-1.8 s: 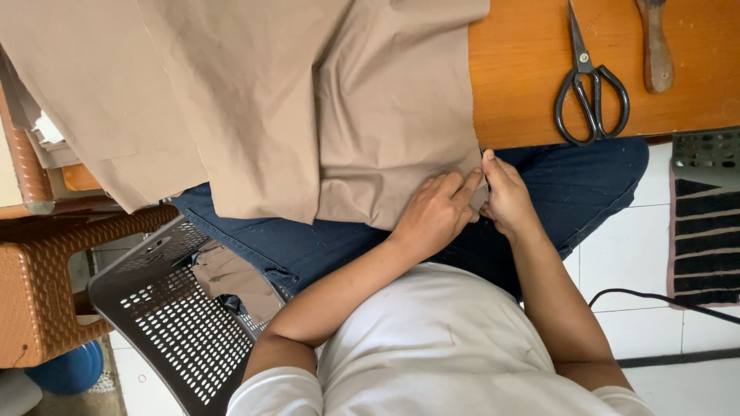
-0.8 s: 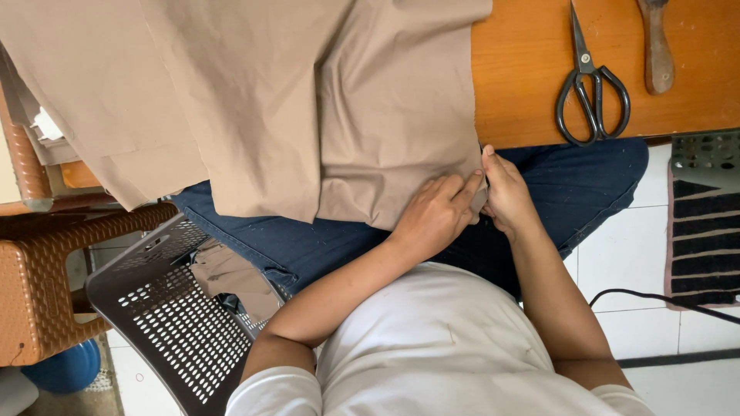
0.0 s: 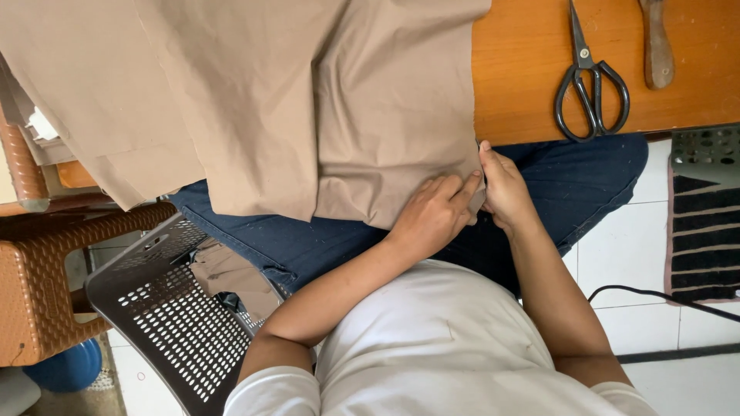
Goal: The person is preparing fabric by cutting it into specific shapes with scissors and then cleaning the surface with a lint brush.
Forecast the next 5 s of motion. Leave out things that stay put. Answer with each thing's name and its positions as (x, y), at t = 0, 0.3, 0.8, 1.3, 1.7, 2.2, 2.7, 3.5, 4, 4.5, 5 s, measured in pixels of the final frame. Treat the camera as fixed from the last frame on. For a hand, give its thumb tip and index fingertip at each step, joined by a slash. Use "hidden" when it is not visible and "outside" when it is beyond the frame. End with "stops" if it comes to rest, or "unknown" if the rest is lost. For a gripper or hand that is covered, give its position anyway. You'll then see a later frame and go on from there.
tan fabric piece: (323, 107) (322, 107) (323, 106) (324, 106) (324, 105) (325, 105) (325, 106) (330, 97) (326, 108) (324, 103) (326, 78)
small black thread snips: (482, 164) (482, 164) (480, 158) (479, 153) (479, 151) (479, 152) (479, 151) (480, 157) (475, 157) (487, 164) (528, 200)
left hand: (464, 199)/(481, 175) (466, 203)/(480, 178) (463, 203)/(481, 179) (463, 205)/(482, 182) (464, 206)/(483, 185) (462, 209)/(481, 186) (463, 208)/(482, 184) (467, 131)/(475, 86) (461, 122)/(466, 76) (451, 116)/(440, 66) (469, 160)/(464, 149)
right hand: (487, 142)/(472, 177) (486, 143)/(470, 177) (488, 147)/(469, 174) (486, 138)/(467, 171) (485, 145)/(465, 176) (484, 133)/(461, 170) (486, 144)/(470, 177) (494, 140)/(476, 178) (487, 144)/(468, 178) (458, 166)/(478, 161) (500, 197)/(498, 194)

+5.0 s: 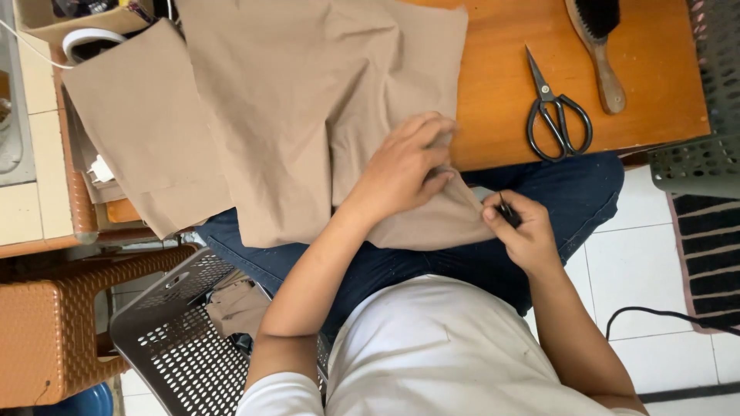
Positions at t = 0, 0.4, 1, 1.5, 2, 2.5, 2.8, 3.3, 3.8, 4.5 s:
tan fabric piece: (330, 121) (400, 224) (400, 246) (410, 253) (405, 255) (406, 259) (408, 253) stops
small black thread snips: (508, 213) (581, 347) (577, 351) (571, 353) (561, 344) (544, 365) (488, 356) (480, 352) stops
left hand: (450, 179)/(445, 170) (474, 337)/(443, 302) (450, 344)/(462, 346) (465, 351)/(431, 356) (478, 369)/(485, 342) (483, 361)/(485, 353) (476, 357)/(483, 357) stops
right hand: (482, 211)/(482, 209) (540, 342)/(540, 346) (537, 337)/(536, 339) (530, 343)/(529, 336) (523, 341)/(522, 335) (562, 399)/(542, 339) (502, 328)/(525, 354) (498, 323)/(516, 358) (501, 323)/(522, 365) (499, 320)/(522, 364)

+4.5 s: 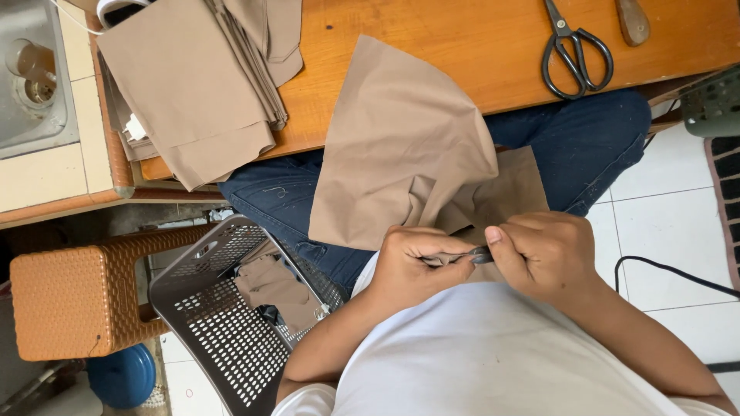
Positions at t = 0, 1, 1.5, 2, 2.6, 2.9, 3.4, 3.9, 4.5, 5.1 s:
small black thread snips: (481, 254) (475, 249) (523, 236) (510, 239) (486, 245) stops
left hand: (474, 259)/(480, 255) (471, 259)/(474, 253) (452, 231)/(460, 223) (470, 250)/(461, 249) (474, 250)/(455, 249) (483, 260)/(456, 251) (477, 257)/(451, 252) (478, 255)/(455, 251) (474, 255)/(449, 253) (475, 254)/(446, 248)
right hand: (499, 221)/(524, 267) (496, 216)/(522, 268) (544, 208)/(554, 254) (526, 218)/(554, 256) (499, 217)/(520, 264) stops

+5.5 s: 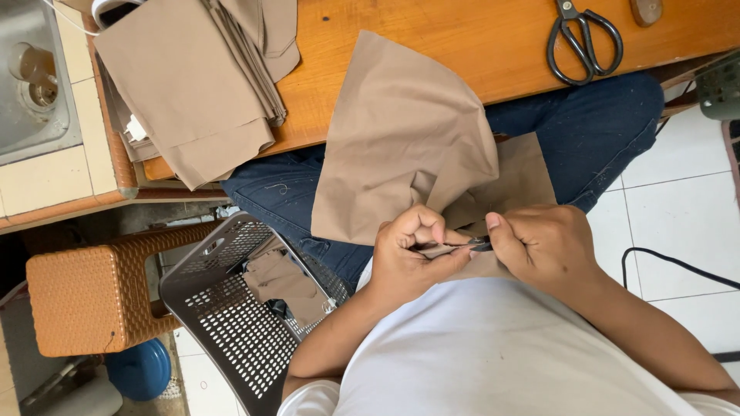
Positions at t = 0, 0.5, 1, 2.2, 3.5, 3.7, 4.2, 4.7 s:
small black thread snips: (481, 244) (481, 245) (481, 244) (476, 244) (471, 245) (469, 244) (507, 234) (565, 297)
left hand: (476, 249)/(446, 243) (475, 250)/(446, 245) (480, 249)/(449, 242) (482, 253)/(450, 244) (484, 254)/(454, 241) (484, 253)/(454, 241) (478, 241)/(449, 226) (509, 200)/(471, 214)
right hand: (493, 208)/(525, 260) (490, 211)/(525, 262) (489, 210)/(524, 260) (484, 208)/(516, 260) (480, 209)/(511, 260) (478, 210)/(509, 260) (502, 260)/(472, 232) (514, 291)/(502, 296)

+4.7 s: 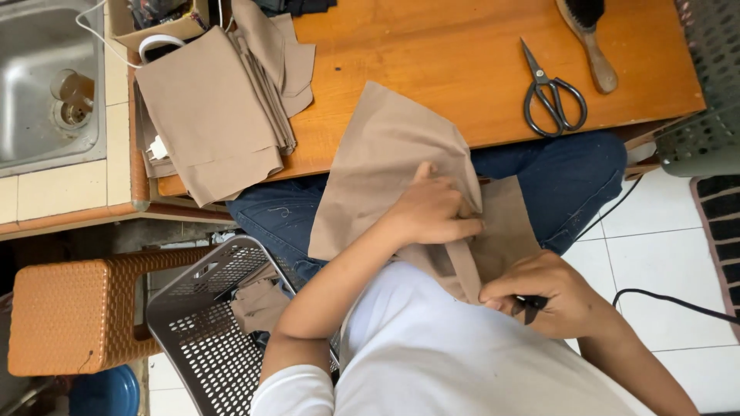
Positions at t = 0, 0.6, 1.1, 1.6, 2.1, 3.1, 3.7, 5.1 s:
tan fabric piece: (399, 179) (429, 166) (413, 188) stops
small black thread snips: (531, 304) (561, 277) (552, 281) (539, 277) (512, 258) (471, 268) (469, 270) (464, 267)
left hand: (487, 225)/(454, 237) (435, 244)/(420, 240) (460, 263)/(467, 243) (482, 279)/(449, 275) (481, 271)/(451, 280) (471, 274)/(443, 282) (471, 276)/(443, 282) (477, 271)/(446, 276)
right hand: (488, 299)/(477, 304) (526, 272)/(514, 272) (521, 270)/(507, 267) (504, 269)/(491, 266) (527, 246)/(498, 261) (487, 241)/(500, 285) (488, 243)/(503, 288) (477, 240)/(493, 285)

